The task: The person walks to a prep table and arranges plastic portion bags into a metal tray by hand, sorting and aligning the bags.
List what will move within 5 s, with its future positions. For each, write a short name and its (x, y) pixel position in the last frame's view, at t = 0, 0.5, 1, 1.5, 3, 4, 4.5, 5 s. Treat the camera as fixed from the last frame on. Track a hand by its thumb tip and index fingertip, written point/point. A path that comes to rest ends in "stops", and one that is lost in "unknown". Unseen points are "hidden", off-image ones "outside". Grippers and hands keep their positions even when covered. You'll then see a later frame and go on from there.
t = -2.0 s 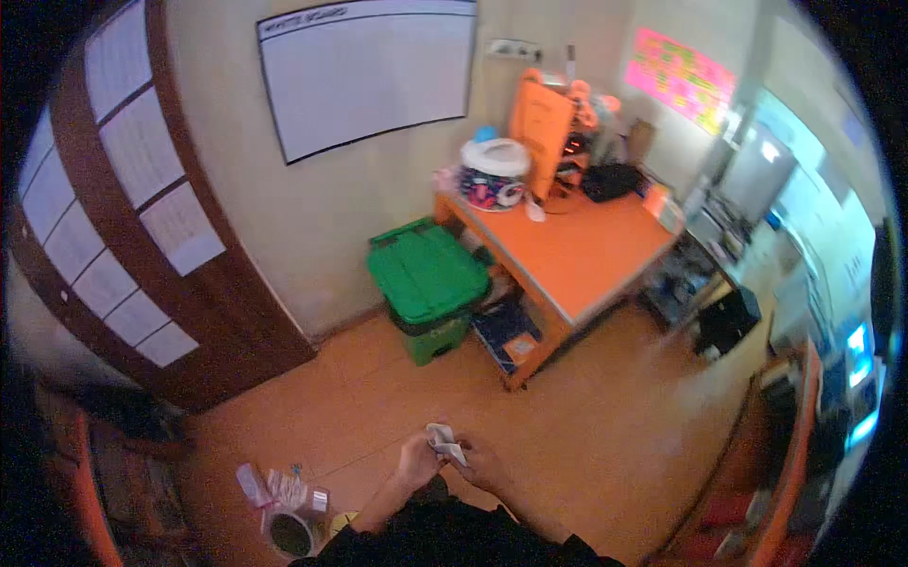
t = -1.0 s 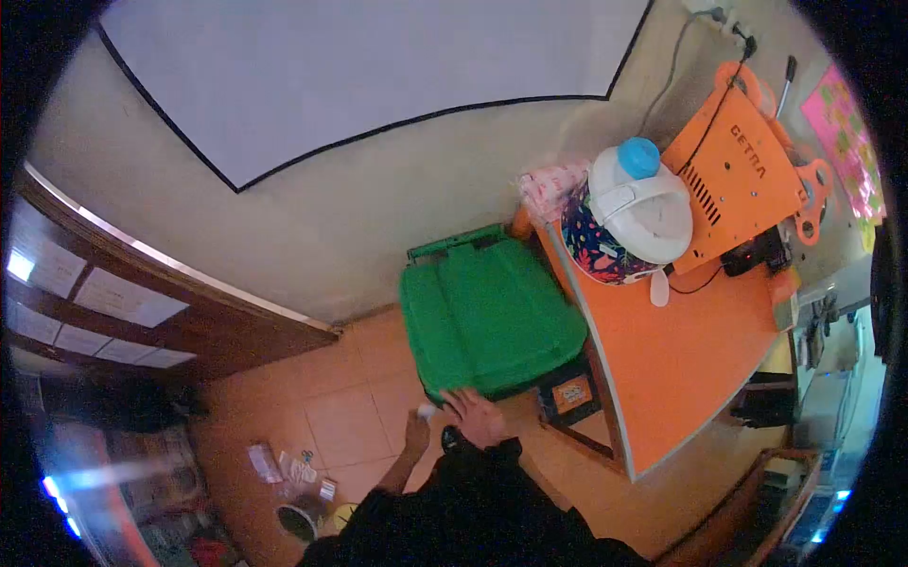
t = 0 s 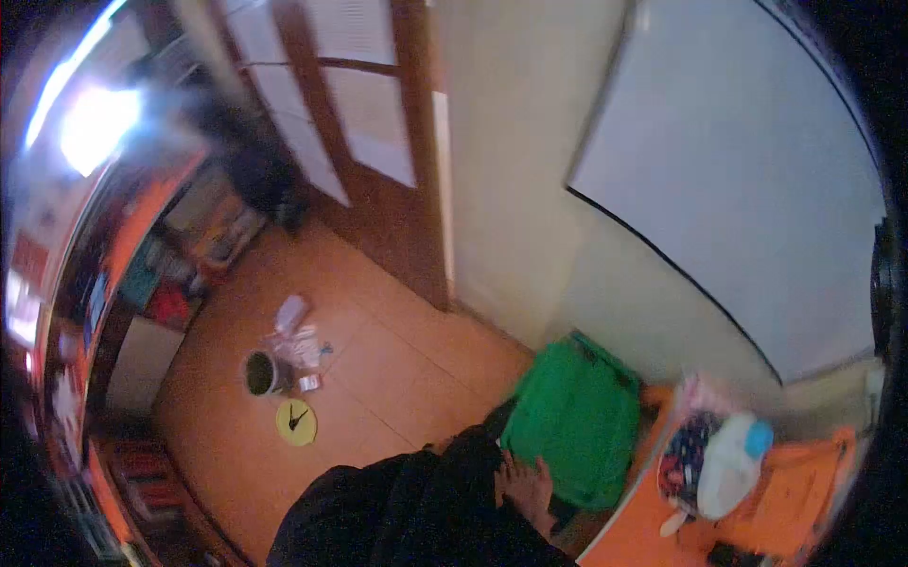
green bin lid: (573, 422) (572, 397) (572, 397) (572, 397) (572, 397) hidden hidden hidden
left hand: (474, 444)/(469, 443) (387, 460)/(387, 460) (345, 495)/(349, 495) (384, 469)/(388, 464) outside unknown
right hand: (534, 459)/(511, 452) (478, 420)/(463, 421) (432, 442)/(421, 445) (443, 511)/(441, 503) outside unknown

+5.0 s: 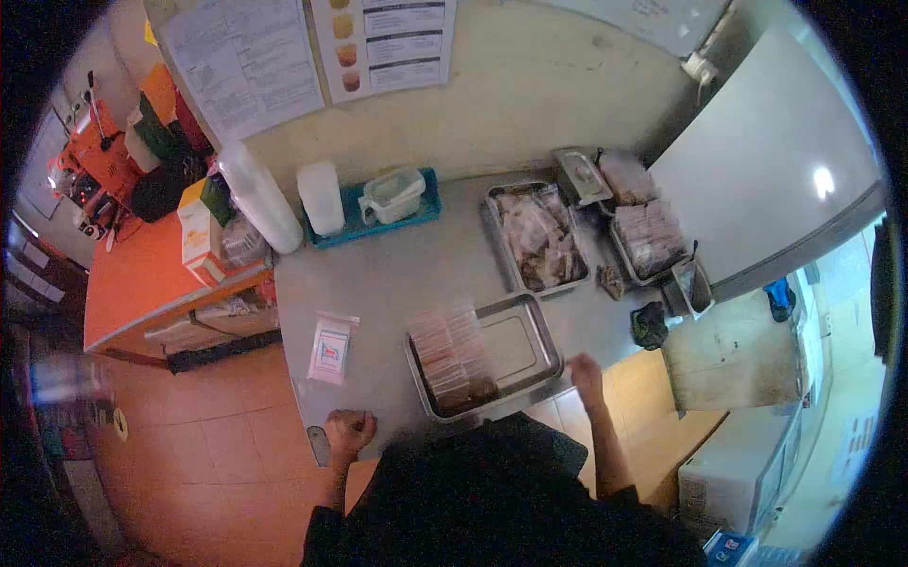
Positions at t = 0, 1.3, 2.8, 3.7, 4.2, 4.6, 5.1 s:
deep metal tray of loose bags: (538, 238) (580, 303) stops
clear portion bag with light brown filling: hidden hidden (617, 312) (495, 402) (494, 397) stops
left hand: (370, 415)/(362, 426) (428, 408)/(420, 395) (480, 382)/(476, 366) (462, 375)/(452, 368) (470, 381)/(462, 367) (464, 376)/(458, 367) (471, 377)/(469, 360)
right hand: (571, 359)/(566, 364) (611, 340)/(614, 346) (627, 314)/(627, 311) (489, 385)/(489, 378) (492, 376)/(497, 371) (494, 412)/(492, 404) (506, 387)/(505, 383)

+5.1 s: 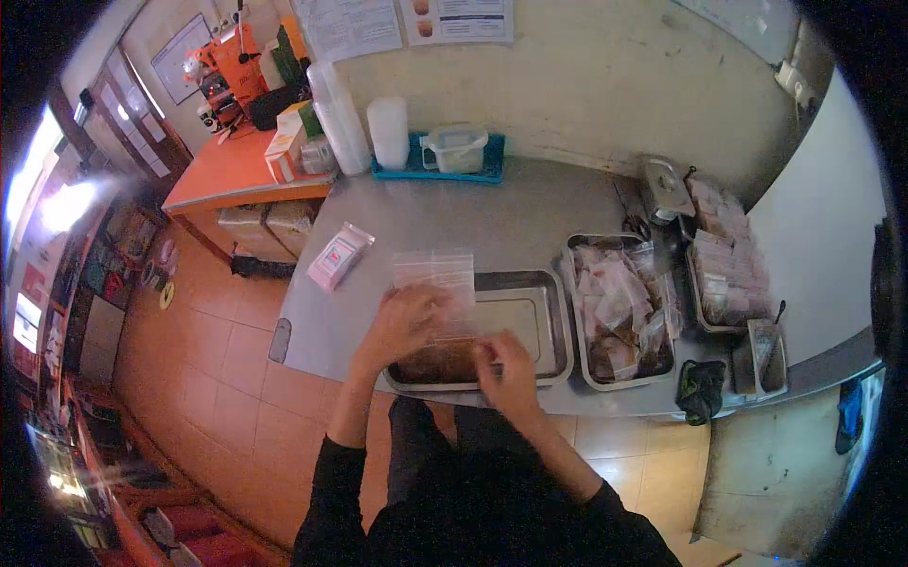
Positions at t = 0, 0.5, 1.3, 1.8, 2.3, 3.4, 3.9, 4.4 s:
left hand: (444, 328)/(447, 307) (437, 311)/(441, 305) (433, 305)/(432, 298) (432, 294)/(434, 286) (441, 287)/(442, 280) (437, 266)/(443, 258) (435, 259)/(438, 253) (444, 237)/(442, 239)
right hand: (474, 355)/(476, 351) (485, 307)/(487, 303) (471, 302)/(475, 291) (482, 292)/(484, 290) (474, 329)/(477, 322) (476, 285)/(479, 280) (482, 297)/(483, 284) (611, 313)/(625, 300)

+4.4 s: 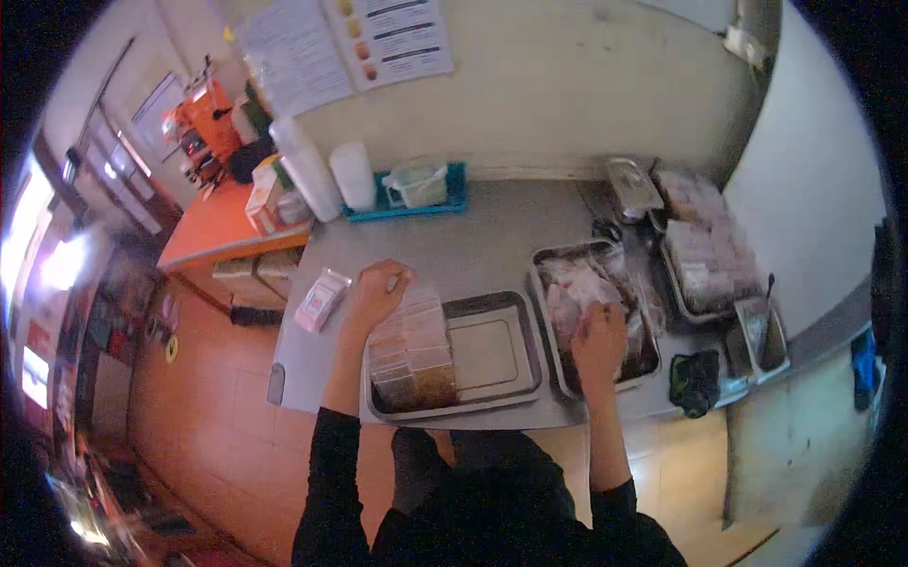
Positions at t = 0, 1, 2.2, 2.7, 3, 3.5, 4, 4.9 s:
clear portion bag with dark filling: (599, 309) (456, 314) (572, 315) hidden hidden hidden hidden hidden
clear portion bag with dark filling: hidden hidden hidden (460, 338) (458, 322) (455, 319) (456, 321) (458, 328)
left hand: (408, 272)/(407, 274) (375, 412)/(363, 384) (335, 409)/(332, 399) (380, 371)/(372, 350) (439, 323)/(440, 296) (436, 307)/(436, 303) (435, 307)/(437, 302) (444, 314)/(444, 308)
right hand: (582, 322)/(594, 307) (460, 294)/(466, 288) (566, 293)/(573, 288) (474, 325)/(476, 316) (471, 303)/(470, 293) (478, 297)/(481, 277) (538, 273)/(545, 268) (471, 308)/(472, 304)

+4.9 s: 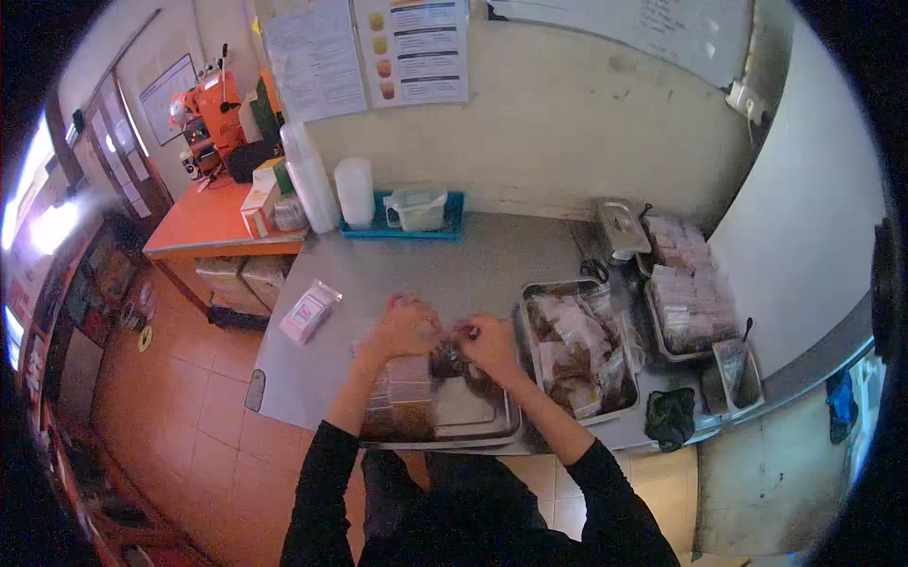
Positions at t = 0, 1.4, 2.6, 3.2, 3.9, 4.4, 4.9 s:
clear portion bag with dark filling: (475, 364) (468, 366) (447, 357) hidden hidden hidden hidden
clear portion bag with brown filling: hidden hidden (480, 386) (448, 364) (448, 362) (447, 362) hidden
clear portion bag with dark filling: hidden hidden hidden hidden hidden (508, 341) (451, 370)
right hand: (461, 335)/(463, 330) (455, 346)/(455, 337) (499, 367)/(502, 361) (446, 349)/(449, 338) (534, 294)/(546, 278) (519, 328)/(521, 323) (457, 357)/(461, 351)

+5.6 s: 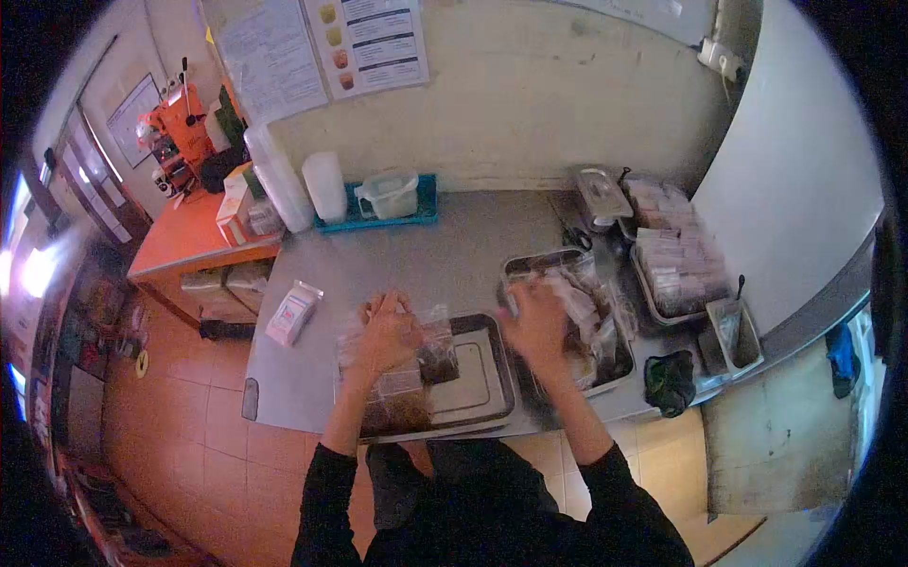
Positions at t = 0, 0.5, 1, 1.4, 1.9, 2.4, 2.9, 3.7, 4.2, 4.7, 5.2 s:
clear portion bag with dark filling: hidden (577, 290) (456, 379) (438, 364) stops
right hand: (500, 313)/(512, 293) (584, 289)/(587, 286) (454, 365)/(460, 357) (429, 348)/(431, 335) (427, 347)/(434, 332) (441, 352)/(446, 339) (442, 345)/(449, 337) (453, 380)/(465, 379) (435, 403)/(427, 380) (512, 320)/(525, 310) (530, 305)/(535, 303)

